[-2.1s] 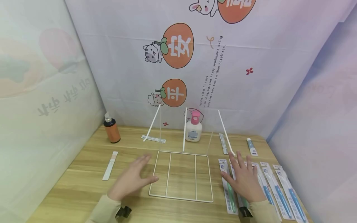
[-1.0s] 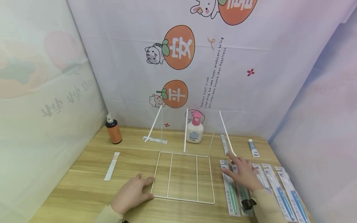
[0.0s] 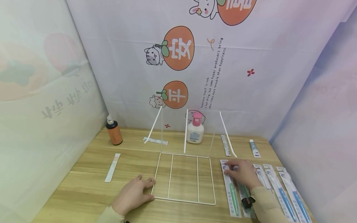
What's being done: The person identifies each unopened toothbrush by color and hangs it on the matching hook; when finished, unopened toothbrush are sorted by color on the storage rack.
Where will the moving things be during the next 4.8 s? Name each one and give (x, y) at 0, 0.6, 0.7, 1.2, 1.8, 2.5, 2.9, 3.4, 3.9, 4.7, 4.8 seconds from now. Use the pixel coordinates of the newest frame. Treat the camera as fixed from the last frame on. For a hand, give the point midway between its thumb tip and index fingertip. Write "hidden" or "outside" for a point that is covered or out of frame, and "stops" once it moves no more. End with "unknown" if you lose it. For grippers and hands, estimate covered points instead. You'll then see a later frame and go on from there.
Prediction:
packaged green toothbrush: (231, 188) (218, 175) (214, 173) (192, 179) (182, 172) (184, 149) (184, 137) (184, 131) stops
right hand: (228, 168) (218, 158) (215, 156) (196, 169) (185, 163) (189, 139) (190, 128) (189, 122) (190, 122) (196, 126) (201, 129)

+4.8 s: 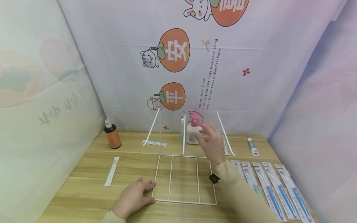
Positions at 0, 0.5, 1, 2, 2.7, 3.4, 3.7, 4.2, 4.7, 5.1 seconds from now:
packaged green toothbrush: (239, 173) (239, 173) (239, 173) (247, 186) (233, 179) (217, 183) (206, 186) (191, 182) (185, 159) (185, 145)
right hand: (199, 129) (230, 154) (241, 169) (240, 165) (228, 156) (209, 162) (200, 168) (189, 167) (188, 148) (189, 135)

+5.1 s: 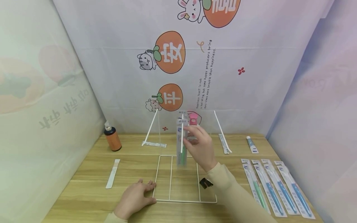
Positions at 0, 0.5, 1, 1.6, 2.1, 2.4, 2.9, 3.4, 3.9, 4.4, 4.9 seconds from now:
packaged green toothbrush: (182, 143) (180, 138) (181, 138) (182, 140) (180, 137) (185, 135) stops
packaged green toothbrush: (255, 187) (255, 187) (255, 187) (255, 187) (255, 187) (255, 187) (255, 187) (255, 187) (256, 186) (257, 183) (243, 175)
right hand: (187, 134) (186, 128) (186, 128) (187, 129) (191, 131) (208, 135) (241, 156) (250, 166) (250, 166) (248, 162) (234, 152)

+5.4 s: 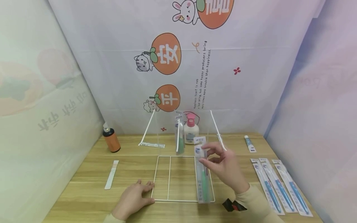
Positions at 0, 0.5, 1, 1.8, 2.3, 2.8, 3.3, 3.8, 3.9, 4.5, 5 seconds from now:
packaged green toothbrush: (202, 170) (187, 176) (179, 174) (178, 150) (179, 146) (179, 146) (180, 144) stops
right hand: (205, 155) (192, 164) (182, 163) (183, 142) (183, 137) (184, 137) (185, 138) (220, 146) (229, 147) (263, 163) (261, 167)

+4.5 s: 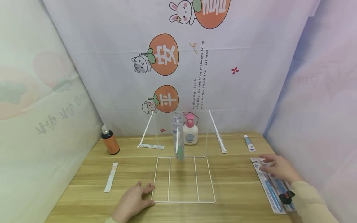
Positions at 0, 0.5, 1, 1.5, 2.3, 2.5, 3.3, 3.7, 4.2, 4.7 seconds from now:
packaged blue toothbrush: (268, 186) (268, 186) (271, 186) (258, 174) (238, 183) (233, 175) (213, 146) (209, 137) (208, 132) (208, 133)
right hand: (263, 162) (262, 167) (261, 162) (254, 150) (232, 165) (229, 162) (217, 136) (214, 126) (212, 122) (212, 122)

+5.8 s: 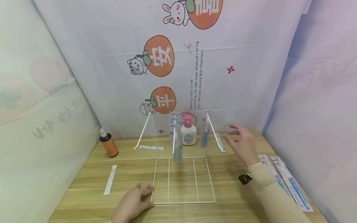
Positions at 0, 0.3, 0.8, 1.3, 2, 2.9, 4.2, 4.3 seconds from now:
packaged blue toothbrush: (277, 179) (277, 179) (276, 181) (277, 178) (276, 178) (253, 164) (227, 172) (228, 173)
right hand: (230, 131) (252, 144) (267, 162) (274, 160) (271, 161) (255, 146) (229, 164) (229, 165)

